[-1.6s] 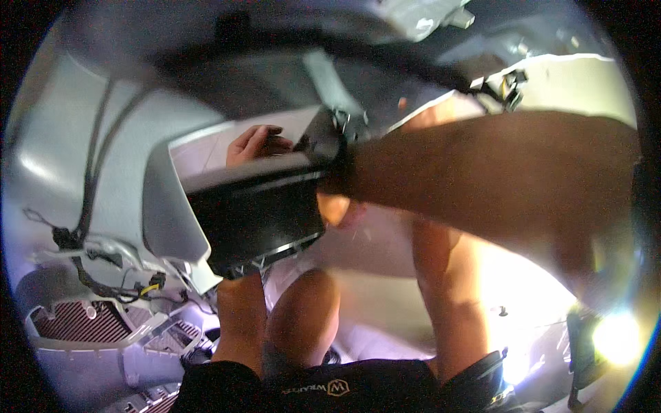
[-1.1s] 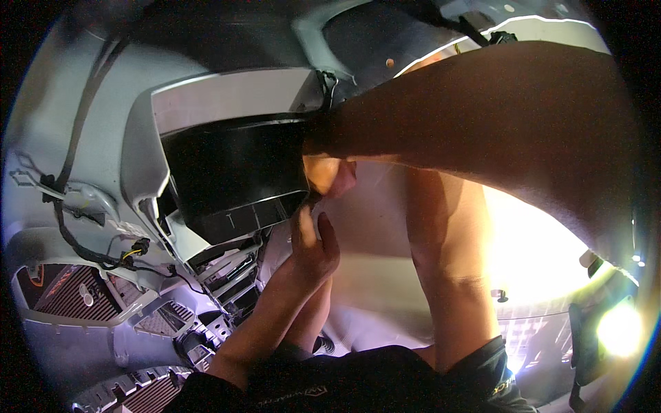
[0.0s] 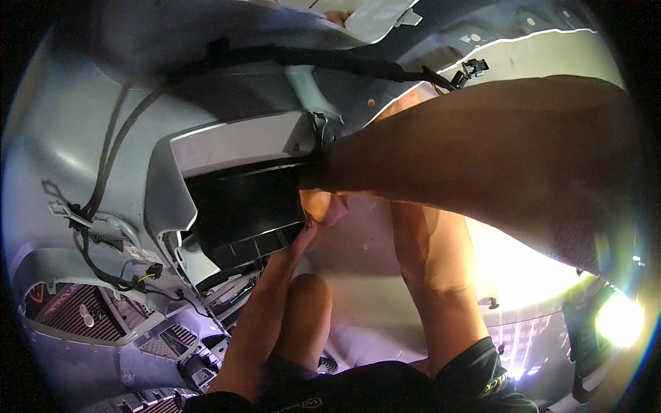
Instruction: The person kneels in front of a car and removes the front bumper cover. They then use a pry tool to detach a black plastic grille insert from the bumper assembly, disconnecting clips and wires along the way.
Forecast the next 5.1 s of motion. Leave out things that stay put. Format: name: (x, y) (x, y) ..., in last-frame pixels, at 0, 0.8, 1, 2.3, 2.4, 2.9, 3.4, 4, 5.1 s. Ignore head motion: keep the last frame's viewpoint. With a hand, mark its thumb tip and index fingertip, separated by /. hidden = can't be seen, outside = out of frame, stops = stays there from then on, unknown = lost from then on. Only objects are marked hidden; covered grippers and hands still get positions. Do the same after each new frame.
black plastic grille insert: (248, 212) (241, 185) (243, 178) (255, 162) (255, 171) (254, 149) (246, 161) (251, 165) (251, 165)
left hand: (311, 207)/(290, 185) (305, 186)/(280, 170) (305, 180)/(279, 164) (309, 154)/(284, 137) (311, 149)/(285, 133) (317, 136)/(292, 120) (316, 132)/(292, 115) (356, 180)/(336, 155) (357, 193)/(327, 163)
right hand: (431, 151)/(398, 145) (440, 149)/(405, 137) (448, 152)/(413, 139) (420, 57)/(393, 40) (423, 56)/(396, 39) (419, 154)/(365, 133) (391, 274)/(385, 247) (282, 131)/(288, 135) (509, 349)/(536, 341)

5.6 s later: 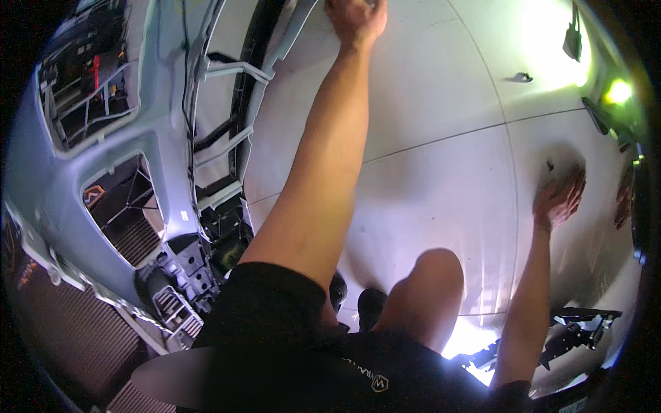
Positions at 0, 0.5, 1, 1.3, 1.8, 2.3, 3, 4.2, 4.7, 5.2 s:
left hand: outside (343, 213)/(349, 202) (312, 232)/(292, 202) (310, 224)/(291, 197) (221, 201)/(241, 202) (327, 218)/(301, 190) (359, 233)/(364, 211) (244, 183)/(249, 176) (248, 178)/(247, 173) (246, 186)/(255, 185)
right hand: (556, 177)/(577, 166) (575, 146)/(590, 141) (537, 171)/(565, 168) (523, 184)/(556, 181) (467, 235)/(502, 211) (409, 276)/(416, 247) (355, 265)/(353, 241) (404, 219)/(422, 192) (408, 221)/(426, 191) (357, 214)/(365, 188)

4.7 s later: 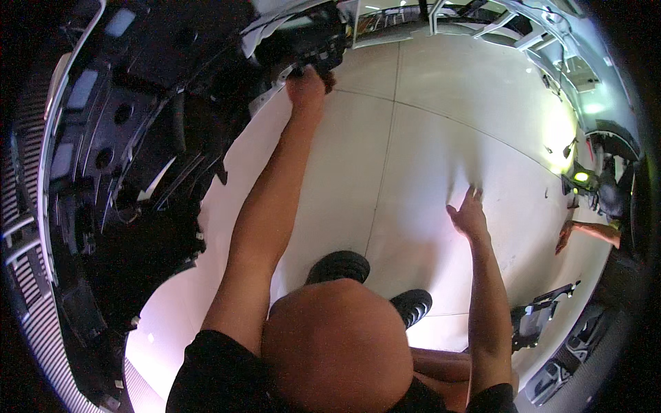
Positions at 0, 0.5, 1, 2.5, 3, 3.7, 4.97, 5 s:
white front bumper cover: (274, 21) (274, 21) (274, 21) outside outside outside outside outside
left hand: (307, 62)/(302, 58) (300, 65)/(310, 75) (310, 69)/(306, 76) (269, 73)/(279, 76) (269, 75)/(268, 88) (264, 61)/(284, 72) (291, 26)/(291, 29) (290, 25)/(289, 28)
right hand: (449, 207)/(476, 185) (421, 176)/(444, 155) (408, 174)/(441, 152) outside outside outside outside outside

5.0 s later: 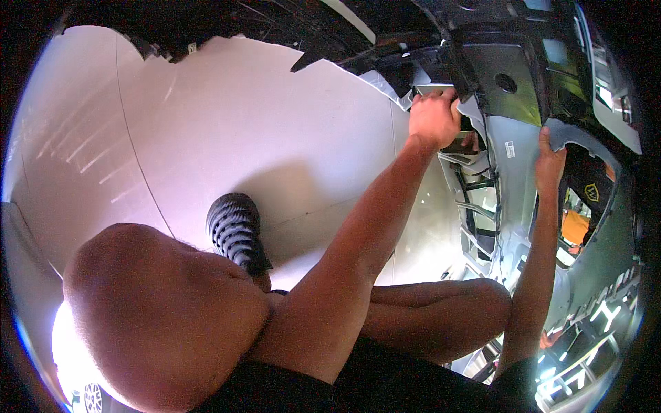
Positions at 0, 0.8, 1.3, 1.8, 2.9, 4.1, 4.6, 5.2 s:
portable LED work light: (402, 337) (402, 337) (402, 337) (402, 337) (402, 337) (402, 337) (402, 337) (406, 324)
white front bumper cover: (516, 155) (520, 151) (519, 150) (518, 141) (519, 136) (458, 101) stops
left hand: (456, 105)/(449, 98) (418, 95)/(410, 103) (394, 84)/(400, 82) (398, 89)/(399, 88) (397, 66)/(403, 70) (452, 63)/(454, 65) (441, 9)/(444, 6) (434, 1)/outside
right hand: (541, 125)/(542, 125) (547, 125)/(550, 124) (545, 121)/(549, 118) (543, 106)/(545, 106) (540, 100)/(541, 104) (418, 293)/(426, 289) (383, 331)/(383, 334) (409, 327)/(400, 331)

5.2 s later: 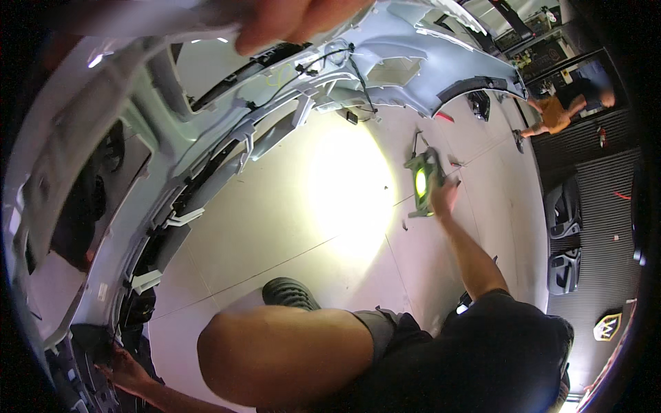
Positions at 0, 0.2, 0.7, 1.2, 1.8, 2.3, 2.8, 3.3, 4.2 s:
portable LED work light: (424, 183) (354, 228) (335, 257) stops
black-handled pry tool: (415, 142) (415, 142) (415, 142) (415, 142) (415, 142) (415, 142) (408, 158) (432, 153) (224, 378)
small metal clip: (405, 226) (405, 226) (405, 226) (405, 226) (389, 224) hidden hidden hidden hidden
left hand: (99, 360)/(97, 347) (96, 356)/(98, 341) (101, 344)/(104, 323) (98, 307)/(95, 302) (124, 327)/(126, 319) (162, 307)/(162, 298) (207, 349)/(202, 344) outside outside
right hand: (431, 175)/(437, 182) (373, 223)/(380, 221) (355, 256)/(366, 251) (357, 243)/(359, 233) (384, 222)/(384, 215) (375, 180)/(379, 179) (401, 163)/(405, 159) (432, 153)/(435, 147) (251, 355)/(251, 343)

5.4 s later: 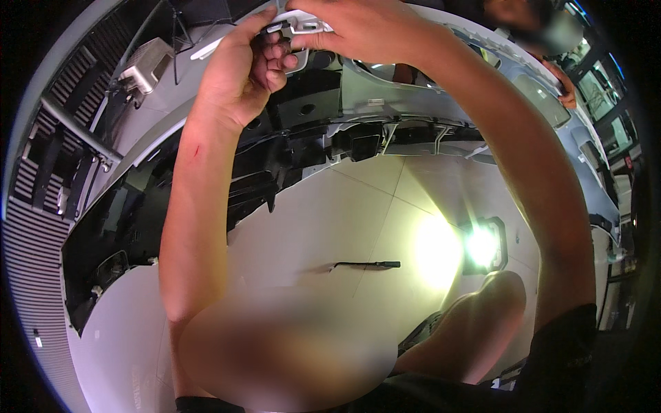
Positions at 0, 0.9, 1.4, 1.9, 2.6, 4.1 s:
white front bumper cover: (377, 103) (381, 99) (377, 98) (371, 103) (419, 108) (388, 95)
left hand: (265, 12)/(272, 37) (273, 11)/(252, 39) (215, 56)/(235, 84) (277, 89)/(287, 97) (237, 22)/outside (264, 22)/(272, 14)
right hand: (311, 40)/(312, 11) (333, 20)/(316, 8) (339, 21)/(317, 7) (336, 17)/(306, 3) (361, 52)/(363, 32) (278, 37)/(283, 28)

